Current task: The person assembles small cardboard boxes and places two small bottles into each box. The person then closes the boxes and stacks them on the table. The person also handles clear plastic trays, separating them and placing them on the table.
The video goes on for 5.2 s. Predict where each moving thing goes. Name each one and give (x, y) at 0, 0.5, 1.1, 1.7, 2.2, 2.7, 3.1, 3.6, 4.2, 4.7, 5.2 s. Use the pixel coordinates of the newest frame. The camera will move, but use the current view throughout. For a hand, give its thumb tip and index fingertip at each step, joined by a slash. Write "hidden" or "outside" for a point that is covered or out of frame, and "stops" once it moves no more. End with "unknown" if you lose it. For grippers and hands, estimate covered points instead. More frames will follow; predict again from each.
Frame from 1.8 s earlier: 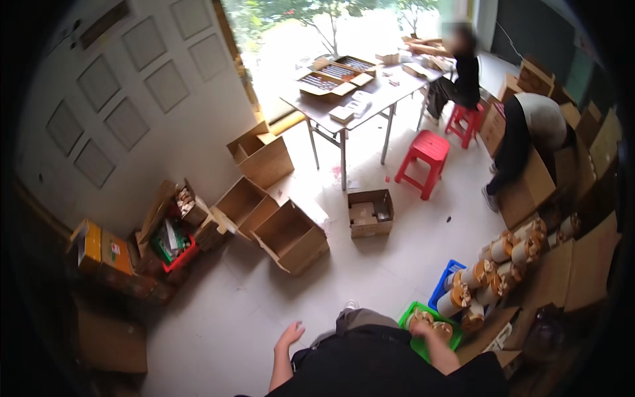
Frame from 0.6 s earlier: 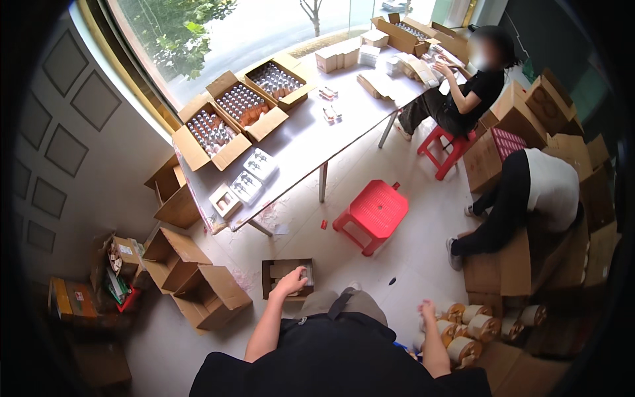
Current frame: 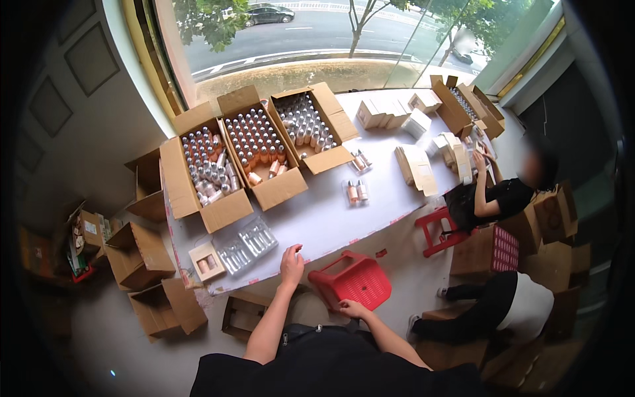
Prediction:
red plastic stool: (355, 284) (354, 289) hidden hidden (344, 258) (344, 258) hidden hidden hidden hidden hidden
empty beige window carton: (419, 168) (419, 168) (419, 168) (419, 168) (419, 168) (408, 155) (411, 153) (349, 172) (345, 194) (353, 184) (357, 195)
left hand: (299, 255)/(300, 246) (309, 247)/(308, 249) (305, 246)/(304, 248) (297, 247)/(297, 248) (294, 235)/(291, 236) (294, 230)/(291, 230) (298, 234)/(295, 232) (344, 177)/(337, 167) (345, 194)/(332, 191) (356, 198)/(333, 178) (359, 193)/(338, 175)
right hand: (339, 310)/(339, 303) (350, 277)/(351, 275) (352, 265)/(352, 260) (336, 260)/(337, 253) (415, 181)/(423, 168) (404, 171)/(414, 151) (406, 166)/(419, 143) (355, 194)/(373, 163) (353, 209)/(364, 190) (363, 187)/(364, 167) (366, 175)/(361, 167)

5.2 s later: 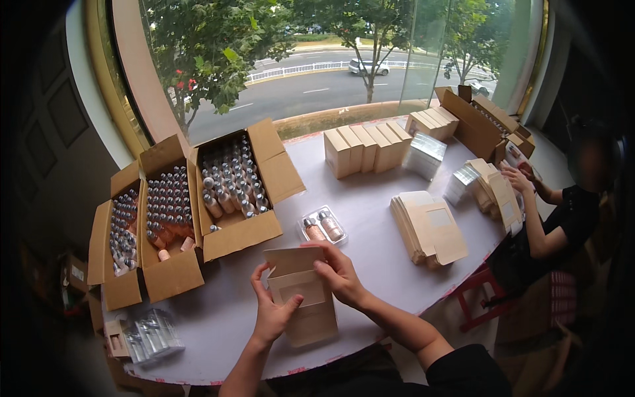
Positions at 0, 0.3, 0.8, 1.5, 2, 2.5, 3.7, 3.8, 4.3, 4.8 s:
empty beige window carton: (302, 301) (305, 305) (302, 310) (296, 312) (301, 309) (280, 311) hidden hidden hidden hidden
left hand: (304, 297)/(267, 263) (306, 299)/(263, 256) (300, 303)/(269, 266) (290, 295)/(273, 273) (293, 293)/(278, 268) (267, 337)/(260, 315) (244, 329)/(242, 311) (246, 324)/(243, 306) (264, 286)/(252, 268) (267, 282)/(258, 269)
right hand: (314, 265)/(304, 248) (301, 277)/(304, 267) (304, 275)/(299, 274) (300, 271)/(299, 275) (308, 265)/(305, 265) (293, 313)/(288, 301) (279, 333)/(271, 316) (279, 335)/(270, 317) (289, 294)/(290, 268) (301, 277)/(297, 261)

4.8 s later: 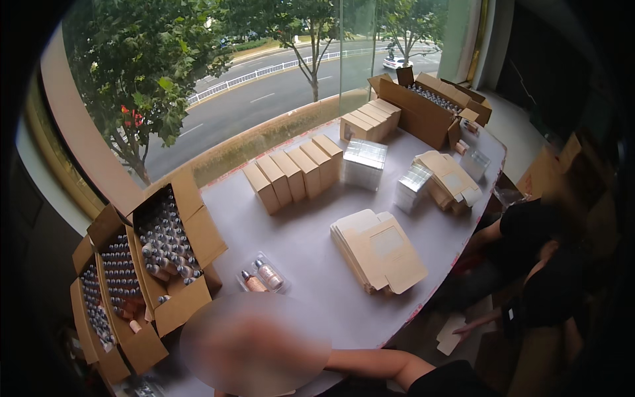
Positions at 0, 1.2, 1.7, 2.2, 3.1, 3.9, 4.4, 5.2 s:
empty beige window carton: hidden (243, 358) (239, 349) (239, 350) (249, 348) (202, 356) (210, 359) (224, 384)
beige window box with two bottles: (354, 129) (354, 129) (354, 129) (354, 129) (354, 129) (354, 127) (355, 118) (277, 280)
left hand: (219, 345)/(210, 332) (209, 342)/(206, 329) (207, 339)/(203, 326) (206, 339)/(203, 326) (211, 325)/(214, 311) (198, 351)/(207, 347) (200, 360)/(205, 341) (187, 341)/(208, 347)
right hand: (246, 339)/(236, 326) (239, 331)/(231, 322) (235, 329)/(230, 323) (235, 330)/(231, 324) (245, 311)/(240, 300) (358, 126)/(360, 120) (361, 120)/(366, 107) (306, 279)/(298, 259)

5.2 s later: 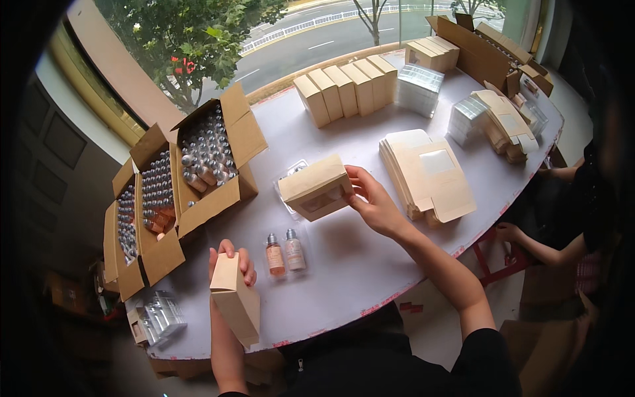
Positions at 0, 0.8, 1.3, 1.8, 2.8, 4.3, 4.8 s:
empty beige window carton: (235, 300) (217, 307) (228, 314) (232, 313) (245, 303) (239, 304) (239, 304)
beige window box with two bottles: (316, 189) (341, 172) (337, 185) (333, 190) (338, 200) (309, 247) (333, 301)
beige window box with two bottles: (311, 101) (311, 101) (311, 101) (311, 101) (311, 101) (391, 224) (396, 252)
left hand: (208, 247)/(228, 256) (205, 257)/(217, 262) (220, 262)/(236, 255) (222, 261)/(240, 253) (221, 258)/(231, 258) (282, 245)/(279, 222) (300, 303)/(298, 286)
right hand: (347, 191)/(342, 168) (361, 180)/(357, 154) (359, 188)/(349, 163) (351, 204)/(348, 161) (387, 179)/(369, 139) (409, 204)/(378, 189) (386, 225)/(366, 227)

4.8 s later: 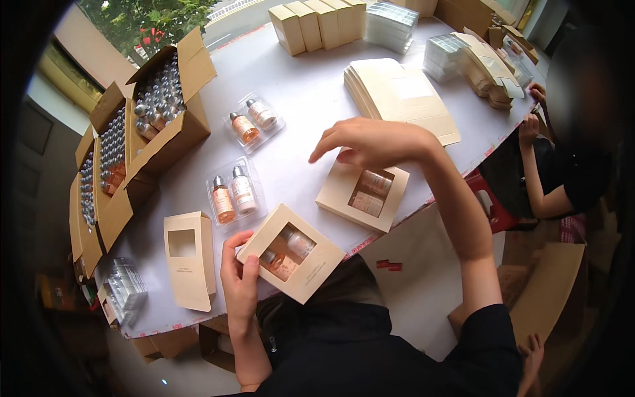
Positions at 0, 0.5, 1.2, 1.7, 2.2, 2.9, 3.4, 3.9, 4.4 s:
beige window box with two bottles: (363, 193) (361, 191) (382, 200) (279, 218) (241, 91) (267, 84) (246, 80) (257, 76) (270, 78)
left hand: (252, 256)/(250, 237) (253, 266)/(247, 246) (249, 265)/(239, 247) (223, 292)/(204, 197) (192, 64)/(200, 56) (250, 94)/(243, 82) (233, 93)/(225, 81) (249, 85)/(237, 75) (247, 80)/(251, 62)
right hand: (348, 157)/(324, 161) (378, 239)/(388, 196) (426, 238)/(399, 124) (337, 298)/(385, 115) (261, 105)/(266, 63) (284, 100)/(261, 89) (294, 105)/(271, 94) (309, 90)/(307, 73) (290, 102)/(298, 72)

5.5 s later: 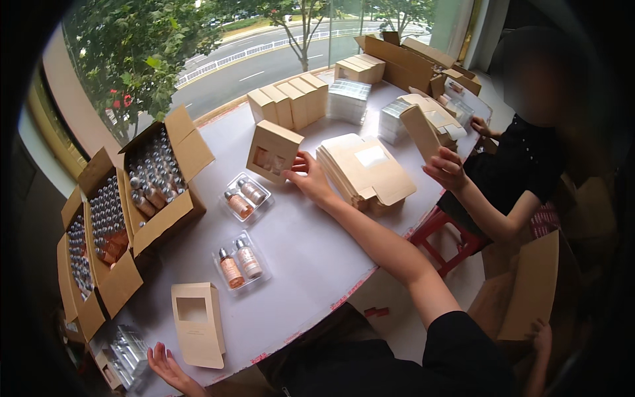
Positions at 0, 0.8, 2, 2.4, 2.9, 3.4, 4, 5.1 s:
beige window box with two bottles: (274, 152) (273, 159) (273, 159) (275, 159) (290, 155) (287, 155) (290, 142) hidden
beige window box with two bottles: (107, 370) (107, 370) (107, 370) (107, 370) (107, 370) (107, 370) (108, 356) (293, 152)
left hand: (166, 356)/(150, 345) (170, 352)/(153, 342) (171, 350)/(154, 342) (172, 351)/(154, 343) (177, 356)/(158, 342) (175, 358)/(156, 346) (112, 351)/(103, 354) (225, 179)/(217, 171)
right hand: (286, 173)/(294, 155) (292, 172)/(295, 152) (292, 182)/(302, 146) (293, 184)/(301, 147) (304, 163)/(303, 152) (301, 161)/(301, 151) (315, 161)/(319, 134) (330, 145)/(327, 129)

